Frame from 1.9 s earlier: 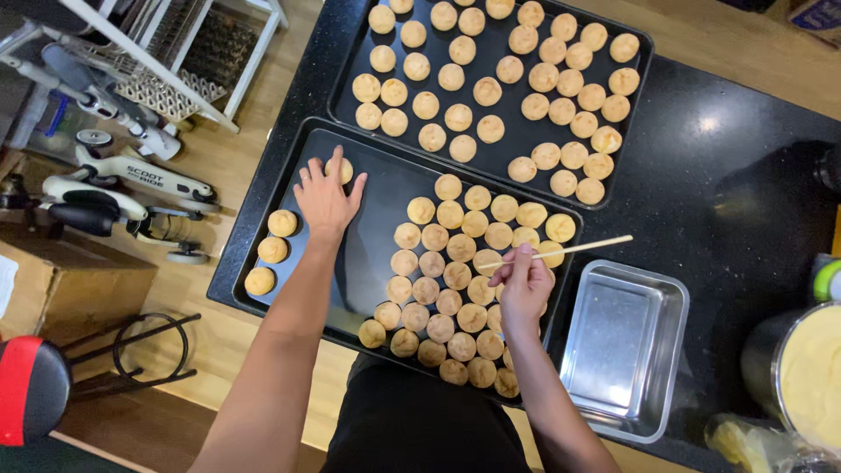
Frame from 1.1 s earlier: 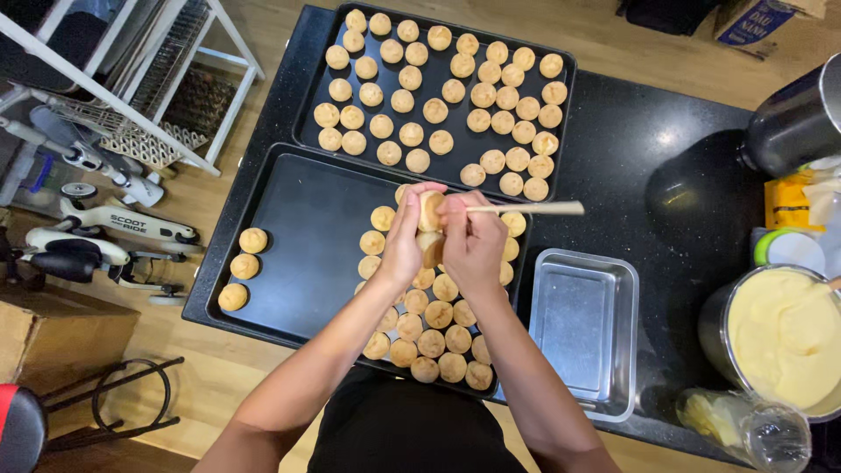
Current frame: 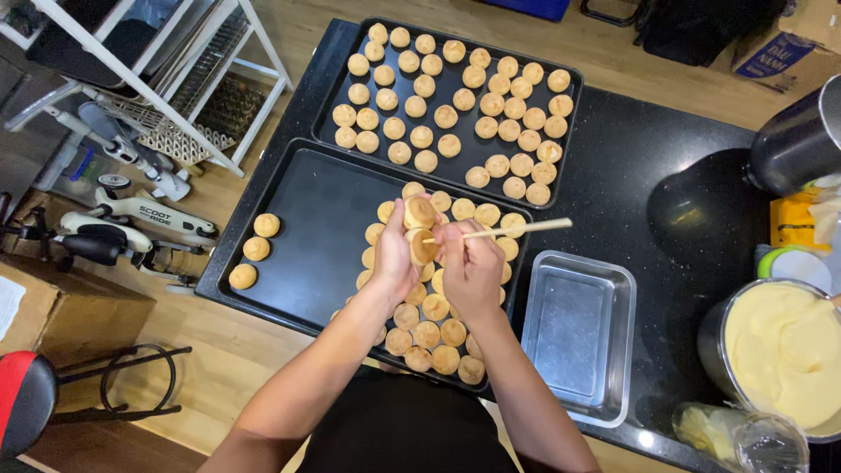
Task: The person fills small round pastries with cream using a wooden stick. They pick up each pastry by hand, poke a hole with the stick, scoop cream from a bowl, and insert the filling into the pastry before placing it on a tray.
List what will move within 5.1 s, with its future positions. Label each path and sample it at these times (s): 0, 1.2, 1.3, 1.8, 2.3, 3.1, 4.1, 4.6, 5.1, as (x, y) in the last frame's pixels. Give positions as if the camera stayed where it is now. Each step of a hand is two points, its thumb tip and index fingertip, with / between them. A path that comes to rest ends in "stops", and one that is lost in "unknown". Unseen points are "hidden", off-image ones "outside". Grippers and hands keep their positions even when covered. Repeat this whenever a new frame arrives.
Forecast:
wooden stick: (499, 231) (508, 241) (527, 248) (529, 256) (475, 241) (462, 210) (492, 261) (481, 228) (453, 250)
small round pastry: (419, 213) (408, 208) (386, 190) (382, 179) (389, 184) stops
small round pastry: (422, 246) hidden hidden hidden (371, 197) stops
small round pastry: (267, 225) (267, 225) (267, 225) (267, 225) (274, 248) (397, 229) (406, 223) (410, 232) (395, 230)
small round pastry: (256, 248) (256, 248) (256, 248) (256, 248) (297, 254) (396, 269) (408, 259) hidden hidden
left hand: (396, 199)/(429, 198) (395, 194)/(406, 194) (387, 182)/(380, 180) (394, 169)/(380, 157) (290, 254)/(273, 233) (378, 208)/(412, 205) (383, 204)/(414, 205) (396, 215)/(415, 213) (403, 220)/(404, 216)
right hand: (449, 227)/(440, 239) (473, 231)/(458, 244) (482, 239)/(468, 253) (494, 249)/(480, 264) (441, 243)/(429, 257) (410, 213)/(407, 222) (430, 253)/(425, 260) (434, 244)/(420, 266) (417, 256)/(414, 262)

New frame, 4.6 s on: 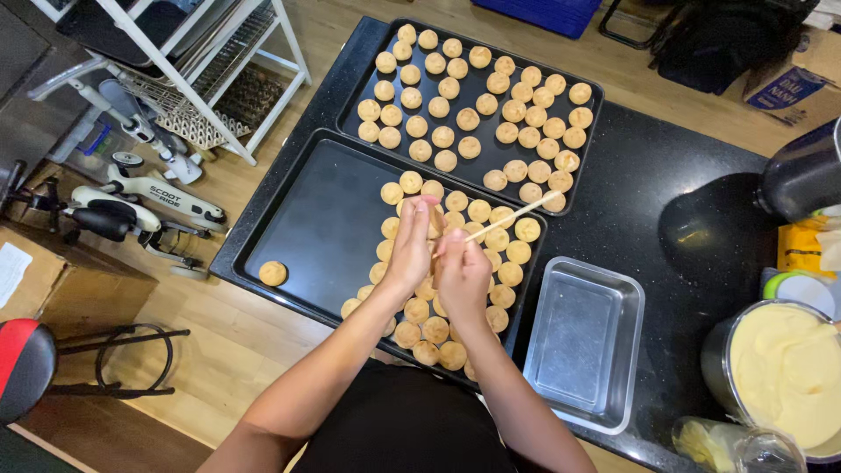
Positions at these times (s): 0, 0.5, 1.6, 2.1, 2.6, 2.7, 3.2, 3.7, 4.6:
wooden stick: (502, 222) (473, 241) (471, 245) (444, 221) (496, 234) (499, 233) (508, 256) (483, 262) (488, 243)
small round pastry: (432, 221) (416, 219) (375, 206) stops
small round pastry: (272, 273) (272, 273) (272, 273) (338, 256) (423, 243) (426, 245) (439, 251) hidden hidden
left hand: (420, 203)/(437, 203) (424, 210)/(424, 207) (346, 213)/(327, 199) (324, 239)/(342, 237) (403, 209)/(434, 231) (407, 211)/(437, 233) (424, 218)/(443, 242) (440, 230)/(445, 249) (365, 234)/(353, 235)
right hand: (454, 234)/(438, 255) (437, 244)/(432, 250) (432, 245)/(427, 256) (407, 229)/(402, 243) (447, 227)/(440, 237) (451, 230)/(444, 240) (456, 243)/(443, 254) (459, 255)/(453, 262) (456, 240)/(444, 253)

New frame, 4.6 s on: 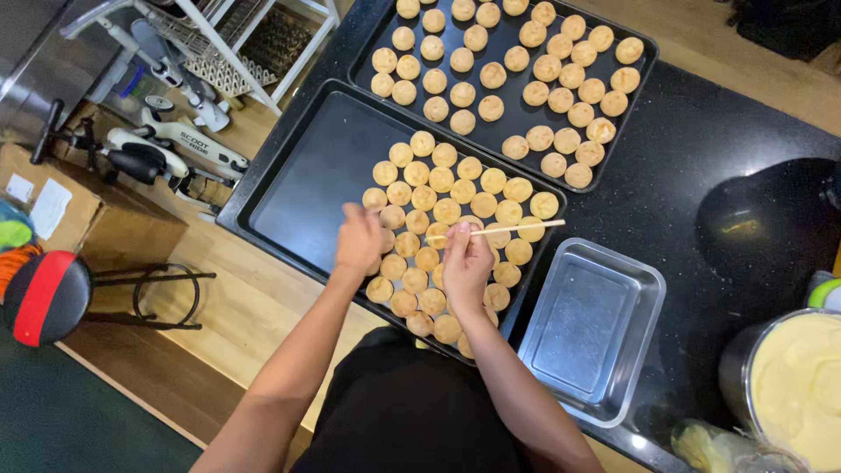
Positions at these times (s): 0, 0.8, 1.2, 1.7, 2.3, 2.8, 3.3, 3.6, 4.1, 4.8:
wooden stick: (497, 230) (672, 240) (678, 225) (654, 197) (610, 222) (689, 252) (610, 211) (650, 232) (612, 198) (520, 184)
small round pastry: (540, 138) (554, 134) (561, 133) (574, 159) (559, 184) (540, 175) (528, 183) (407, 123) (398, 126) (398, 126)
small round pastry: (515, 147) (535, 157) (544, 162) (543, 201) (536, 220) (513, 203) (505, 211) (554, 218) (518, 202) (481, 188)
left hand: (373, 207)/(361, 208) (563, 152)/(577, 119) (558, 115)/(565, 115) (557, 134)/(588, 135) (555, 170)/(565, 173) (527, 160)/(551, 167) (509, 169)/(532, 175) (418, 124)/(404, 109) (507, 171)/(519, 181) (477, 158)/(488, 172)
right hand: (461, 225)/(448, 238) (638, 219)/(610, 228) (644, 202)/(616, 212) (603, 152)/(592, 158) (583, 185)/(574, 184) (624, 210)/(593, 219) (560, 199)/(536, 209) (615, 214)/(586, 222) (559, 191)/(540, 201) (500, 172)/(492, 185)

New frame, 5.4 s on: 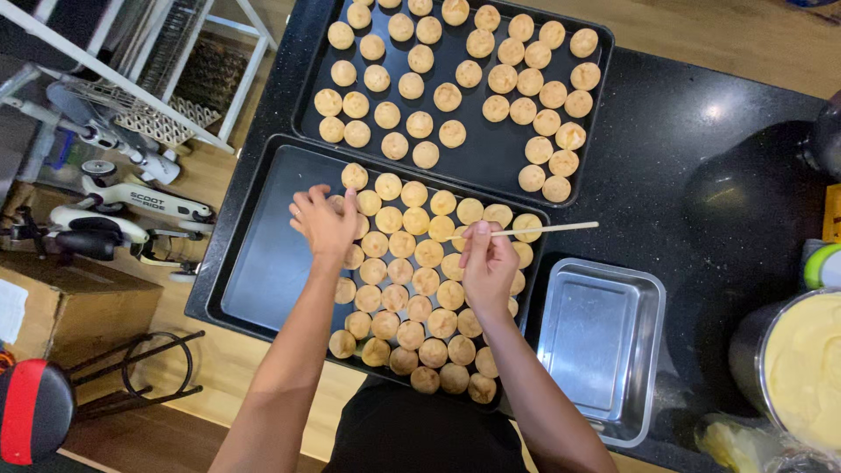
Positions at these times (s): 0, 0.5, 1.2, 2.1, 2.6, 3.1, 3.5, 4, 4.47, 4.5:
wooden stick: (523, 231) (596, 221) (598, 147) (602, 229) (595, 250) (578, 230) (531, 207) (521, 239) (503, 233) (502, 233)
small round pastry: (419, 125) (441, 108) (470, 136) (526, 202) (501, 201) (480, 213) (464, 222) (423, 223) hidden hidden
small round pastry: (394, 146) (422, 157) (466, 175) (514, 243) (490, 242) (477, 253) hidden hidden hidden hidden
left hand: (351, 196)/(327, 190) (445, 131)/(451, 89) (446, 127)/(472, 120) (510, 190)/(534, 183) (469, 187)/(511, 181) (454, 201)/(483, 189) (450, 210)/(465, 199) (411, 206)/(416, 195) (348, 223)/(328, 207) (350, 222)/(331, 205)
right hand: (481, 224)/(465, 237) (549, 208)/(528, 223) (559, 141)/(529, 155) (553, 198)/(541, 209) (527, 237)/(511, 251) (525, 229)/(501, 251) (484, 226)/(469, 254) (481, 235)/(464, 252) (469, 237)/(454, 257) (468, 237)/(454, 258)

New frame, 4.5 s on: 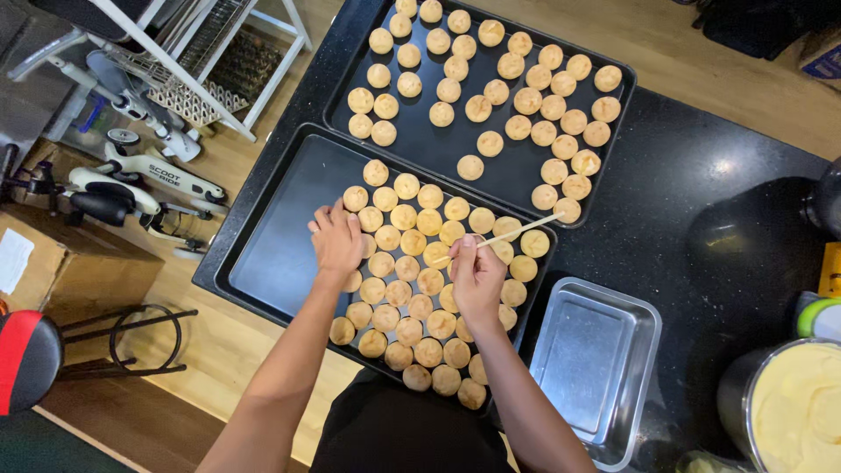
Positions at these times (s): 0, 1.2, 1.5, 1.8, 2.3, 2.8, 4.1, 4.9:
wooden stick: (499, 238) (575, 191) (628, 161) (629, 202) (628, 255) (650, 282) (553, 238) (496, 226)
small round pastry: (386, 106) (459, 128) (490, 137) (531, 183) (540, 242) (545, 258) (468, 211) (398, 181)
small round pastry: (384, 133) (449, 164) (475, 176) (508, 225) (519, 282) (527, 295) (465, 243) (437, 252)
left hand: (355, 219)/(339, 201) (431, 107)/(422, 95) (466, 129)/(502, 121) (510, 168)/(545, 164) (537, 242)/(551, 229) (526, 235)/(555, 230) (455, 195)/(477, 196) (433, 216)/(442, 213)
right hand: (468, 238)/(452, 256) (532, 188)/(511, 205) (573, 138)/(545, 154) (568, 173)/(550, 186) (576, 246)/(557, 249) (589, 254)/(565, 261) (507, 230)/(484, 241) (461, 234)/(447, 254)

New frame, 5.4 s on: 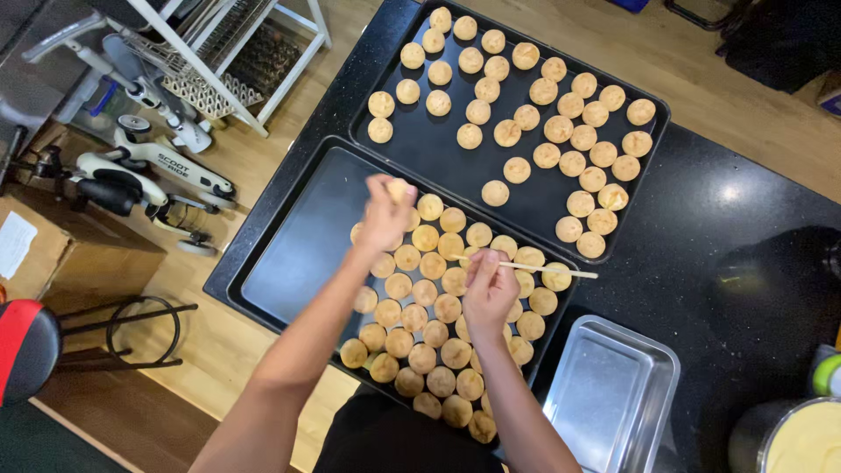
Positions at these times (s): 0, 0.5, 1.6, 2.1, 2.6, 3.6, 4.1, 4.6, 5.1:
wooden stick: (526, 267) (542, 241) (680, 237) (751, 328) (700, 296) (634, 361) (610, 339) (565, 322) (550, 322)
small round pastry: (381, 104) (381, 104) (576, 232) (578, 269) (578, 297) (549, 283) (526, 277) (488, 280) (469, 282)
small round pastry: (380, 130) (380, 130) (547, 262) (549, 302) (553, 328) (526, 312) (511, 307) (477, 308) (462, 309)
left hand: (411, 190)/(389, 181) (394, 144)/(366, 118) (564, 208)/(582, 223) (561, 237)/(600, 263) (566, 272)/(582, 279) (528, 259)/(559, 283) (508, 262)/(525, 268) (474, 265)/(484, 256) (454, 268)/(467, 262)
right hand: (490, 253)/(473, 261) (509, 232)/(491, 244) (661, 228)/(623, 235) (693, 292)/(652, 292) (622, 290)/(600, 302) (580, 341)/(564, 346) (561, 319)/(539, 325) (524, 315)/(502, 323) (515, 314)/(489, 322)

